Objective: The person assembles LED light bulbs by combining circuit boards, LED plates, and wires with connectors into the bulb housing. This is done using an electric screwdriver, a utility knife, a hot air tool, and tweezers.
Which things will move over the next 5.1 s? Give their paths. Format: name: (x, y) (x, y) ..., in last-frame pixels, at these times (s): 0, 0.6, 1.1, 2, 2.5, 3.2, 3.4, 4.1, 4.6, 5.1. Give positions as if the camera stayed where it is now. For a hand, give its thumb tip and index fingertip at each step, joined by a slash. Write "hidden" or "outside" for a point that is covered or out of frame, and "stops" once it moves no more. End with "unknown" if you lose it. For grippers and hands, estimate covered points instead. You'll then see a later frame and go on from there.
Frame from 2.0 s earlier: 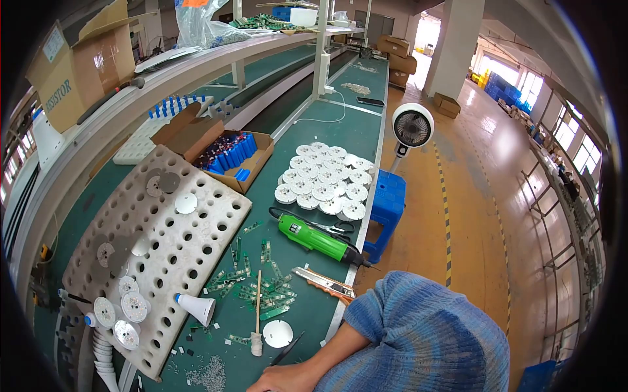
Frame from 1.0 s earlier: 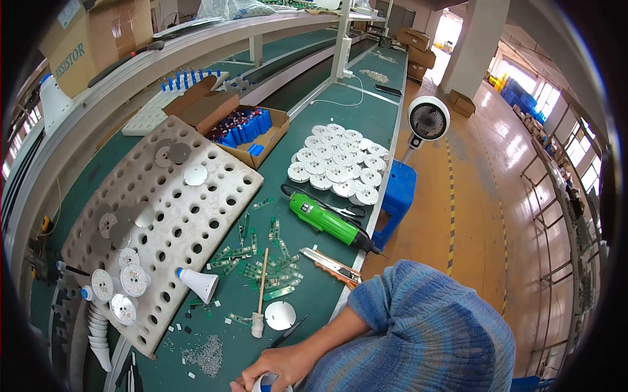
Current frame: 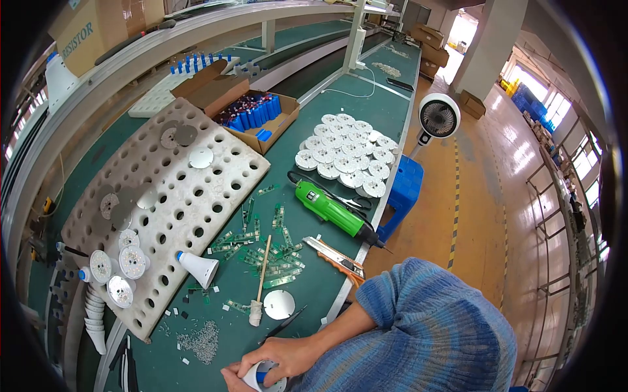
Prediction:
white bulb housing with blue tip: (264, 377) (259, 372) (260, 376) (264, 377) (254, 361) (262, 370) (262, 370) (253, 363) (260, 373) (261, 372)
left hand: (226, 370)/(245, 366) (210, 378)/(237, 363) (226, 367)/(246, 371) (228, 370)/(249, 370) (207, 372)/(236, 359) (233, 363)/(251, 366) (235, 363)/(252, 365) (209, 370)/(239, 360) (232, 366)/(249, 367) (236, 365)/(249, 364)
right hand: (271, 387)/(244, 379) (269, 375)/(244, 367) (261, 383)/(241, 370) (268, 383)/(248, 372) (256, 357)/(241, 354) (259, 373)/(246, 363) (262, 374)/(248, 362) (255, 364)/(243, 354) (258, 377)/(245, 366) (262, 376)/(248, 365)

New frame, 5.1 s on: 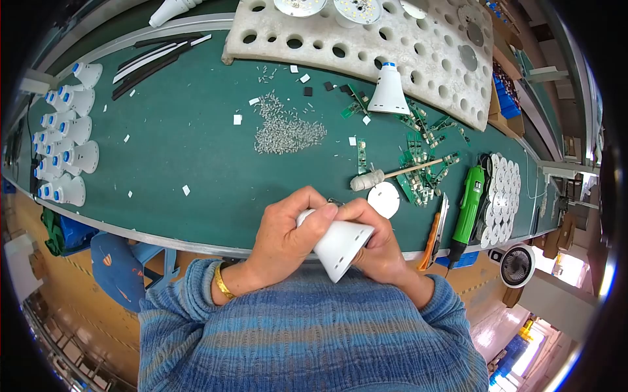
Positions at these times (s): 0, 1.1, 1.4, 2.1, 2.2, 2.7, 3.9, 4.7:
white bulb housing with blue tip: (339, 244) (348, 214) (345, 214) (333, 229) (334, 235) (293, 240) (306, 226) (333, 236)
left hand: (329, 207)/(328, 218) (295, 181)/(325, 212) (298, 192)/(325, 217) (299, 225)/(321, 227) (308, 239)/(320, 226) (311, 275)/(309, 218) (320, 253)/(306, 208) (328, 258)/(334, 216)
right hand: (341, 253)/(327, 218) (365, 206)/(327, 201) (365, 205)/(324, 210) (355, 207)/(331, 222) (351, 215)/(333, 225) (395, 227)/(392, 222) (395, 214)/(406, 204) (391, 220)/(403, 203)

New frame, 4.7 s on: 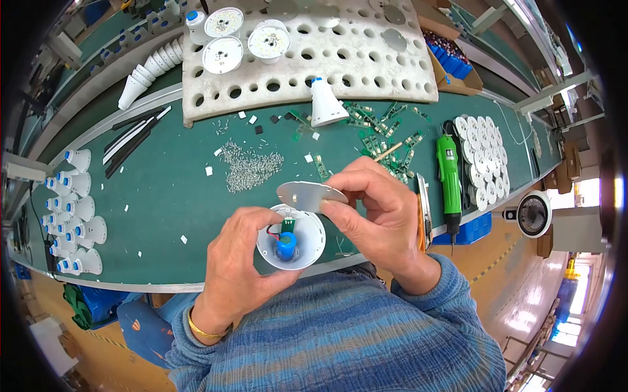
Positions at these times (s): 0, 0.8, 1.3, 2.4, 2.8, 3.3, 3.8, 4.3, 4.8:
white bulb housing with blue tip: (290, 238) (303, 214) (308, 207) (313, 205) (311, 211) (313, 217) stops
round LED plate: (311, 196) (315, 178) (323, 168) (330, 168) (331, 176) (333, 182) (336, 183) (335, 187) (334, 189)
left hand: (297, 260)/(280, 219) (308, 235)/(288, 190) (310, 229)/(293, 183) (313, 231)/(299, 186) (311, 233)/(296, 192) (310, 237)/(298, 196) (310, 238)/(301, 198) (313, 245)/(300, 204) (308, 244)/(298, 206)
right hand: (327, 208)/(327, 190) (326, 182)/(321, 165) (334, 179)/(332, 163) (337, 181)/(337, 167) (335, 188)/(339, 183) (334, 194)/(340, 192) (335, 196)/(341, 193) (338, 197)/(343, 192) (336, 202)/(341, 195)

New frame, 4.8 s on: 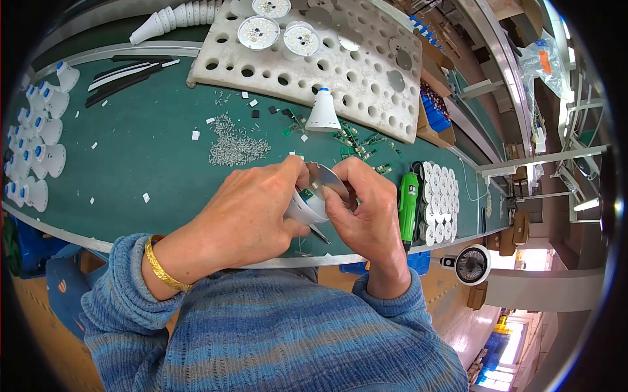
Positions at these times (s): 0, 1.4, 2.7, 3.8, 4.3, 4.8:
white bulb housing with blue tip: (307, 204) (298, 208) (300, 213) (298, 223) stops
round LED plate: (328, 182) (309, 199) (300, 212) (298, 222) stops
left hand: (297, 225)/(297, 187) (290, 225)/(306, 167) (294, 195)/(307, 179) (293, 203)/(304, 189) (295, 201)/(307, 188) (295, 195)/(305, 187)
right hand: (331, 193)/(339, 187) (324, 227)/(328, 209) (306, 244)/(310, 218) (306, 199)/(303, 190) (308, 198)/(305, 186) (303, 195)/(303, 184)

